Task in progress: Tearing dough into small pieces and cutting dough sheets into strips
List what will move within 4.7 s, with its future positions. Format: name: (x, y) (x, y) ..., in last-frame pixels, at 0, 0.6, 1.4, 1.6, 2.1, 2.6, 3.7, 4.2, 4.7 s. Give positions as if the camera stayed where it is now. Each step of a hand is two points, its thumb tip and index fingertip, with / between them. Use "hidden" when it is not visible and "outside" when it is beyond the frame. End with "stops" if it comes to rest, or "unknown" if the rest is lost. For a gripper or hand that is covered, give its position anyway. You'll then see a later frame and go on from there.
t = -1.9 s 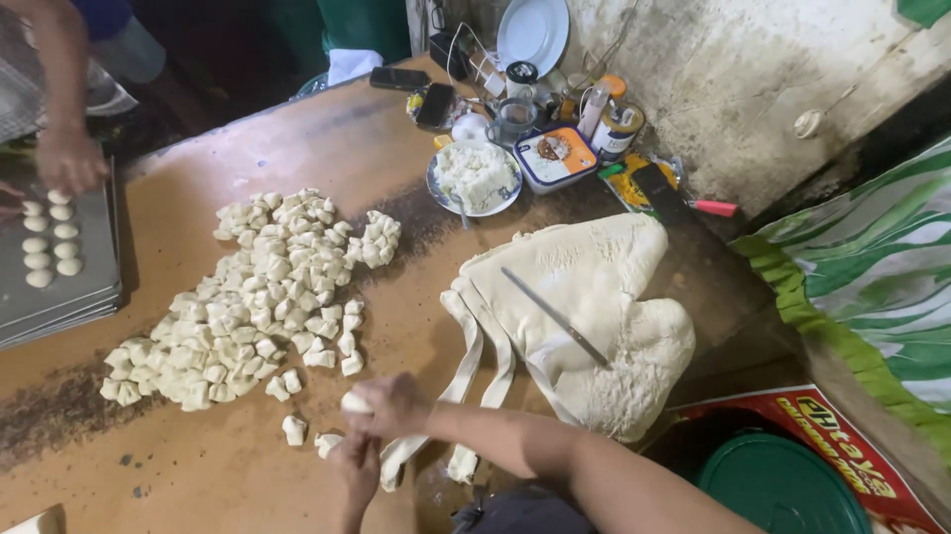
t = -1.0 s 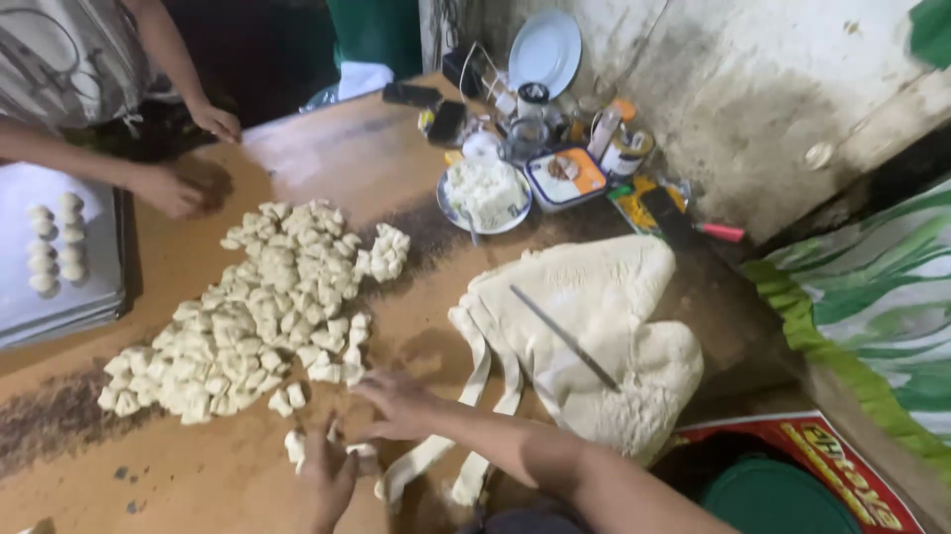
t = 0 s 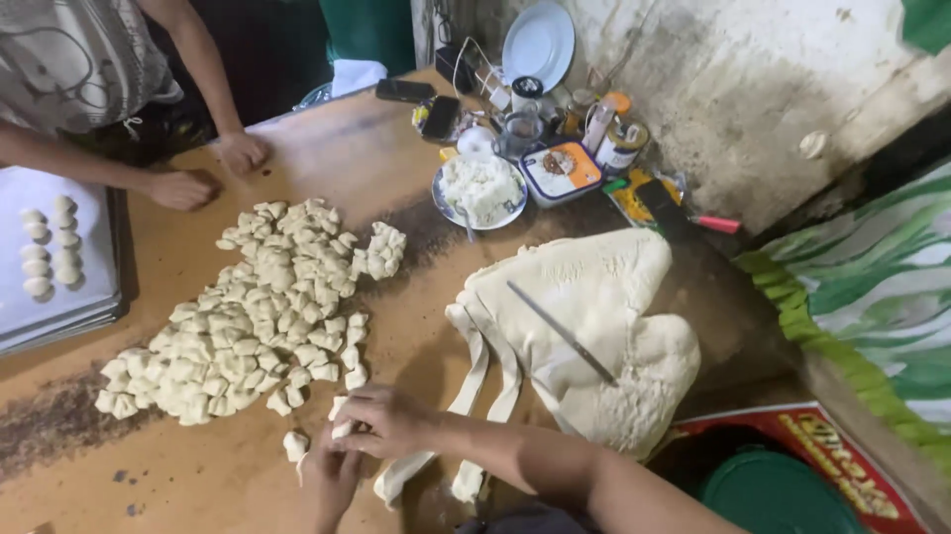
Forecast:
short dough strip: (342, 430) (336, 441) (327, 424) (358, 441) (329, 437) (329, 429) (328, 433) (387, 454) hidden
bunch of small dough pieces: hidden hidden hidden (323, 383) (323, 383) (323, 383) (323, 383) (323, 383) (319, 340)
left hand: (353, 434)/(347, 419) (338, 447)/(321, 401) (329, 440)/(320, 397) (366, 439)/(364, 454) (337, 440)/(334, 423) (341, 441)/(318, 400) (349, 454)/(334, 430) (391, 458)/(399, 445) (348, 365)/(318, 337)
right hand: (334, 437)/(333, 424) (339, 447)/(347, 430) (330, 445)/(320, 435) (340, 412)/(358, 403) (327, 432)/(326, 422) (333, 453)/(337, 441) (343, 448)/(343, 406) (387, 426)/(381, 396) (336, 364)/(330, 329)

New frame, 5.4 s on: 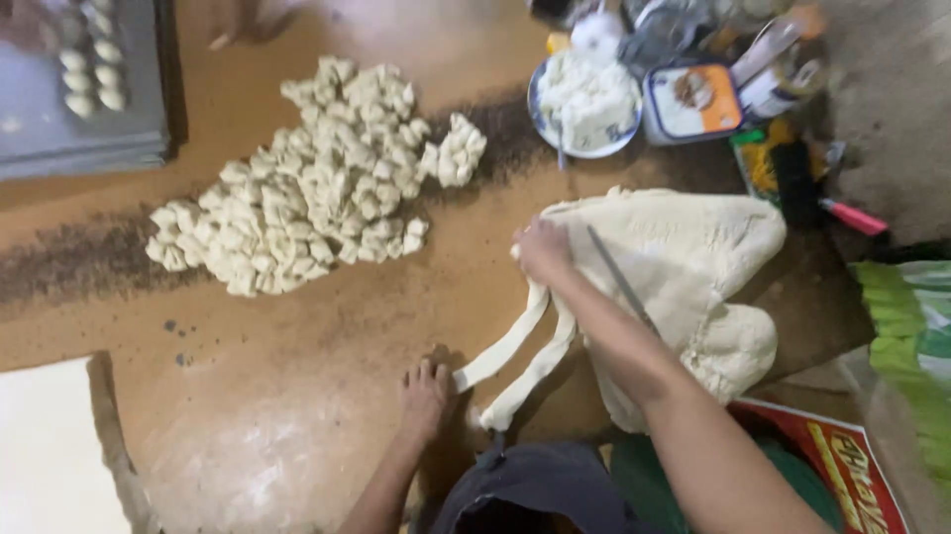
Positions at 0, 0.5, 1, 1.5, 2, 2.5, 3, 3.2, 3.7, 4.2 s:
long dough strip: (514, 338) (420, 393) (334, 508) (356, 426) (399, 409) (323, 460) (317, 435) (317, 440) (304, 447) (312, 439)
left hand: (458, 402)/(447, 373) (360, 450)/(340, 398) (430, 357)/(413, 318) (437, 342)/(428, 346) (388, 338)/(389, 313) (419, 359)/(412, 297) (422, 376)/(408, 328) (418, 351)/(418, 319) (420, 352)/(408, 327) (402, 366)/(395, 316)
right hand: (517, 268)/(521, 248) (493, 356)/(516, 348) (405, 364)/(405, 353) (421, 315)/(436, 318) (381, 354)/(383, 333) (408, 372)/(409, 350) (420, 368)/(416, 325) (402, 350)/(402, 341) (396, 367)/(401, 358) (398, 365)/(401, 332)

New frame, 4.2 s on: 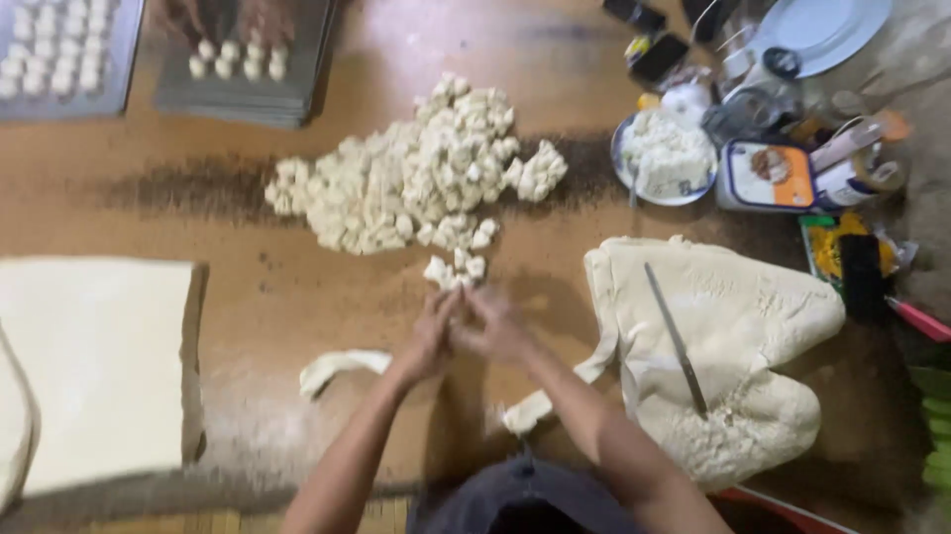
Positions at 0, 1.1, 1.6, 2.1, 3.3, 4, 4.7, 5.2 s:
long dough strip: (371, 360) (369, 371) (377, 386) (358, 370) (304, 376) (330, 389) (381, 358) (408, 384)
left hand: (449, 337)/(457, 289) (456, 357)/(465, 332) (468, 369)/(466, 371) (435, 360)/(435, 361) (387, 368)/(377, 376) (408, 386)/(414, 378) (393, 373)/(404, 345) (414, 386)/(428, 375)
right hand: (450, 330)/(460, 303) (465, 342)/(466, 305) (457, 321)/(468, 311) (423, 331)/(439, 326) (383, 331)/(402, 330) (414, 341)/(420, 322) (403, 356)/(422, 320) (421, 343)/(443, 316)

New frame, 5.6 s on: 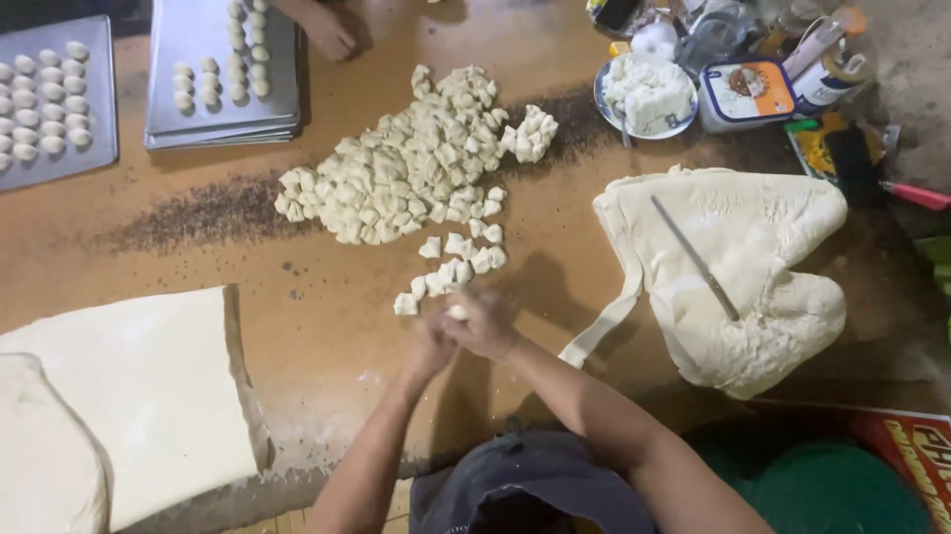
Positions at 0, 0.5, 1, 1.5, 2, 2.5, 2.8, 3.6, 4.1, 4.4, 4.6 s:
long dough strip: (453, 314) (429, 309) (423, 304) (461, 346) (453, 323) (426, 303) (456, 336) hidden hidden hidden hidden
bunch of small dough pieces: (452, 267) (452, 267) (452, 267) (452, 267) (452, 267) (452, 267) (452, 267) (452, 267) (420, 141) hidden hidden
small dough piece: hidden hidden hidden hidden hidden hidden hidden hidden (498, 159) (525, 211) hidden
left hand: (452, 325)/(448, 325) (423, 324)/(436, 281) (440, 332)/(441, 279) (462, 358)/(466, 356) (453, 335)/(448, 342) (433, 308)/(441, 294) (454, 342)/(462, 336) (397, 306)/(382, 266) (407, 160)/(400, 113) (527, 270)/(525, 262) (572, 329)/(563, 334)
right hand: (438, 306)/(452, 302) (423, 327)/(424, 319) (438, 318)/(445, 287) (466, 308)/(475, 280) (445, 305)/(461, 311) (422, 305)/(421, 290) (451, 306)/(458, 281) (484, 289)/(493, 238) (423, 165)/(449, 109) (530, 215)/(520, 203) (588, 193)/(598, 180)

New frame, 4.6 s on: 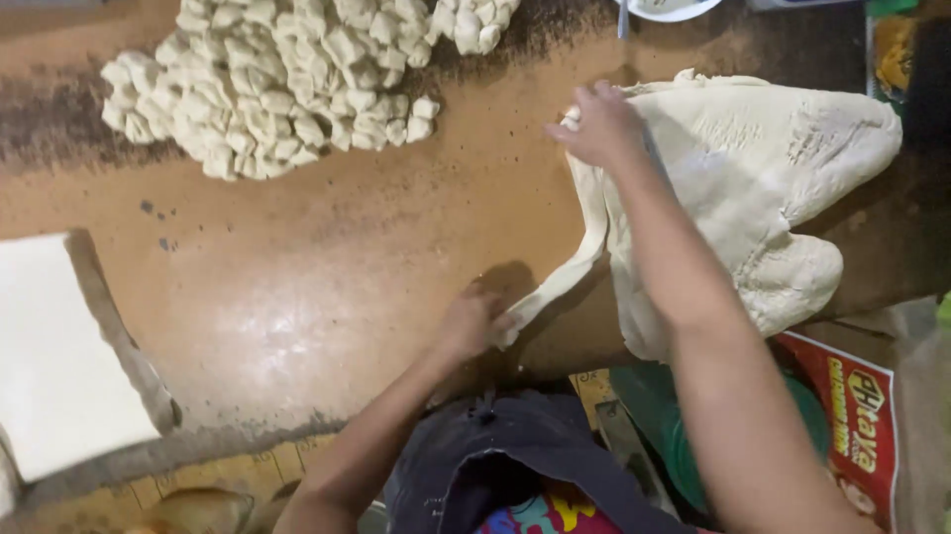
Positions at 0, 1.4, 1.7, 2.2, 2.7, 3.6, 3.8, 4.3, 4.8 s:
long dough strip: (590, 248) (216, 432) (263, 383) (260, 397) (230, 393) (279, 373) (249, 391) (247, 397) (266, 380)
left hand: (506, 310)/(498, 311) (333, 340)/(312, 318) (374, 349)/(367, 354) (351, 312)/(344, 303) (331, 333)/(302, 292) (386, 364)/(392, 361) (334, 350)/(315, 298) (345, 355)/(340, 331) (371, 359)/(371, 356)
right hand: (548, 127)/(566, 105) (253, 428)/(253, 387) (339, 315)/(360, 311) (296, 355)/(310, 333) (302, 364)/(300, 352) (360, 311)/(382, 288) (335, 348)/(333, 313) (387, 320)/(370, 279) (361, 304)/(370, 273)

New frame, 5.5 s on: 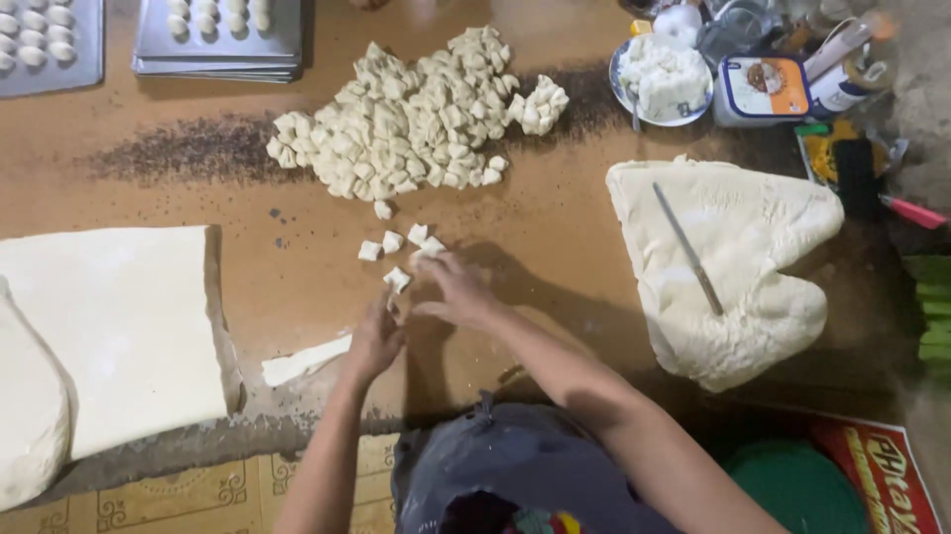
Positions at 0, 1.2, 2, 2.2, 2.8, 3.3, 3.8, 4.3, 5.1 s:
long dough strip: (324, 353) (310, 360) (311, 343) (329, 361) (339, 360) (333, 359) (340, 361) (398, 304) (403, 275)
left hand: (417, 322)/(406, 302) (402, 323)/(401, 293) (389, 316)/(385, 276) (419, 329)/(423, 323) (414, 316)/(417, 317) (400, 309)/(406, 281) (396, 317)/(387, 257) (411, 319)/(416, 283) (403, 296)/(401, 248)
right hand: (420, 312)/(424, 272) (404, 312)/(403, 277) (388, 315)/(392, 308) (395, 303)/(407, 295) (391, 303)/(399, 294) (384, 305)/(386, 296) (390, 312)/(397, 293) (413, 303)/(417, 266) (396, 289)/(391, 274)

